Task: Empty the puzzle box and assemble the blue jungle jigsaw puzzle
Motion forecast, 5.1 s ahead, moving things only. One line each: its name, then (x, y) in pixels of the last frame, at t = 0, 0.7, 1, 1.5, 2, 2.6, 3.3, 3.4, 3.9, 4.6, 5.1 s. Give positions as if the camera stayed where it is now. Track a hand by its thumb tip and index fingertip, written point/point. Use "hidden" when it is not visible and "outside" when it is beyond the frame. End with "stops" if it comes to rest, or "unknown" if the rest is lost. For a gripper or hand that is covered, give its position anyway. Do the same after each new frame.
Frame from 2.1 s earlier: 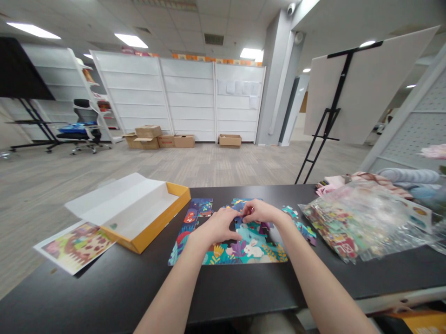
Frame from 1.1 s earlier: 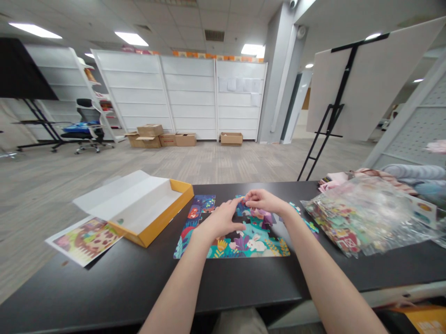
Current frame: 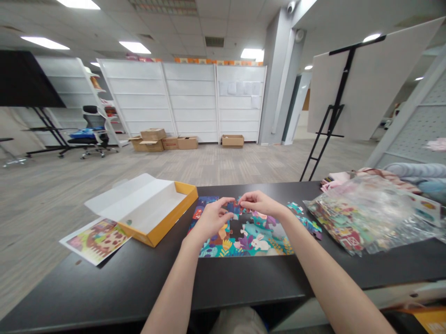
blue puzzle piece with pale patch: hidden hidden hidden (175, 233) (158, 277) stops
teal puzzle piece: hidden hidden hidden hidden (294, 204) (238, 214) (234, 222) (234, 227) (237, 227) hidden hidden
left hand: (233, 215)/(236, 203) (218, 216)/(227, 205) (213, 219)/(225, 207) (178, 237)/(181, 234) (156, 267)/(164, 258) (192, 237)/(198, 234) (227, 239)/(226, 237) (230, 240)/(229, 237) (237, 243)/(235, 241) (245, 251)/(244, 235) (237, 256)/(238, 236)
right hand: (239, 206)/(239, 207) (261, 197)/(259, 200) (318, 205)/(312, 207) (316, 214)/(311, 218) (295, 210)/(297, 202) (240, 216)/(239, 210) (235, 227)/(242, 223) (237, 227)/(242, 223) (242, 218)/(244, 218) (250, 207)/(252, 211) (252, 207)/(253, 212)

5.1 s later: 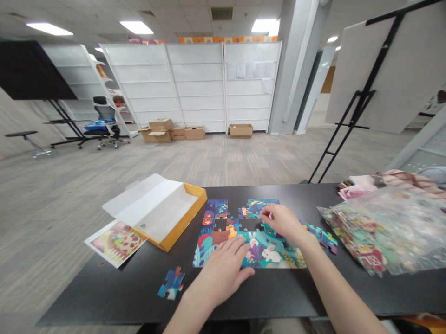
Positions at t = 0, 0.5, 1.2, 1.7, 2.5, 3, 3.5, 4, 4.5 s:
blue puzzle piece with pale patch: (171, 283) (175, 282) (208, 251) (241, 226) hidden hidden hidden hidden hidden
left hand: (248, 269)/(249, 247) (160, 300)/(172, 267) (208, 257)/(212, 242) (244, 231)/(245, 227) (240, 231)/(247, 228) stops
right hand: (263, 215)/(264, 220) (263, 214)/(264, 218) (261, 217)/(263, 220) (261, 217)/(263, 221) (260, 217)/(263, 221) (265, 212)/(265, 216) (326, 220)/(323, 221) (299, 232)/(297, 222) (294, 219)/(296, 219)

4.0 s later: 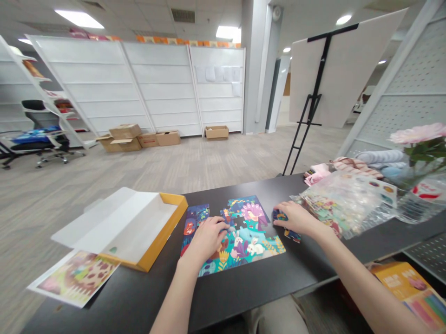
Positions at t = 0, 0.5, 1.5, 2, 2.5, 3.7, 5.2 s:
dark blue puzzle piece with yellow figure: (279, 215) (275, 213) (220, 201) (213, 203) (212, 209) stops
left hand: (225, 231)/(229, 230) (224, 232)/(229, 230) (208, 229)/(210, 226) (208, 232)/(211, 227) (208, 233)/(210, 226) (208, 232)/(210, 227) (215, 225)/(218, 220)
right hand: (276, 221)/(274, 212) (271, 210)/(272, 210) (224, 197)/(223, 195) (219, 200)/(219, 197) (217, 203)/(215, 202) (210, 211)/(210, 210) (270, 220)/(262, 209)

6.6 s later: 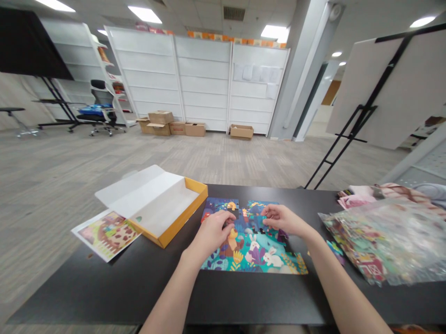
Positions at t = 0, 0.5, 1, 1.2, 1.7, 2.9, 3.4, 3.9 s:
blue leafy edge puzzle piece: (260, 221) (237, 222) (235, 223) (236, 222) (235, 221) (236, 222) (267, 201) (260, 208)
left hand: (231, 225)/(236, 223) (221, 218)/(226, 216) (211, 216)/(217, 213) (227, 224)/(230, 221) (228, 224)/(231, 217) (229, 221)/(232, 218) (208, 210)/(214, 204) (214, 210)/(219, 208)
right hand: (262, 224)/(264, 218) (243, 223)/(244, 219) (240, 225)/(242, 221) (240, 225)/(243, 220) (244, 217)/(243, 219) (241, 224)/(240, 217) (273, 201)/(272, 197) (268, 205)/(265, 202)

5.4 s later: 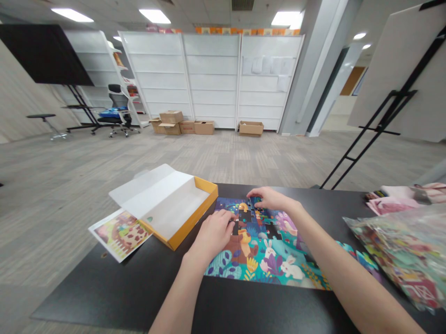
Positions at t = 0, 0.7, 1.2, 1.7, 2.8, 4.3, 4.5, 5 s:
purple and teal edge puzzle piece: hidden hidden hidden hidden (366, 258) (318, 250) (317, 249) (315, 255)
right hand: (258, 205)/(247, 199) (256, 207)/(249, 201) (257, 207)/(250, 206) (264, 204)/(255, 207) (378, 278)/(357, 252) (315, 253)/(315, 245) (316, 254)/(311, 245) (329, 254)/(320, 246)

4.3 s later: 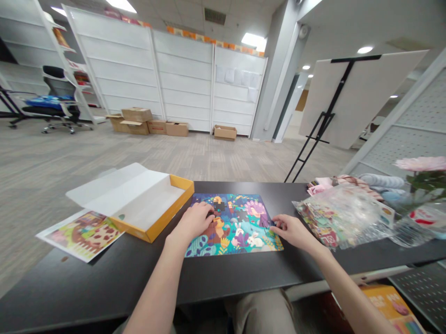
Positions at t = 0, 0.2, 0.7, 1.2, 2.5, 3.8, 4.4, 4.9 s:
dark multicolored puzzle piece: hidden hidden hidden (291, 236) (285, 229) (223, 203) (219, 206) (220, 207)
left hand: (212, 215)/(213, 214) (212, 215)/(213, 214) (212, 215)/(213, 214) (211, 215)/(213, 215) (202, 206)/(204, 203) (203, 208)/(207, 204) (216, 218)/(218, 212) (217, 218)/(220, 211)
right hand: (271, 227)/(272, 223) (272, 228)/(269, 222) (280, 225)/(275, 222) (298, 232)/(295, 226) (296, 239)/(286, 237) (226, 200)/(228, 198) (225, 202)/(223, 200) (225, 205)/(222, 202)

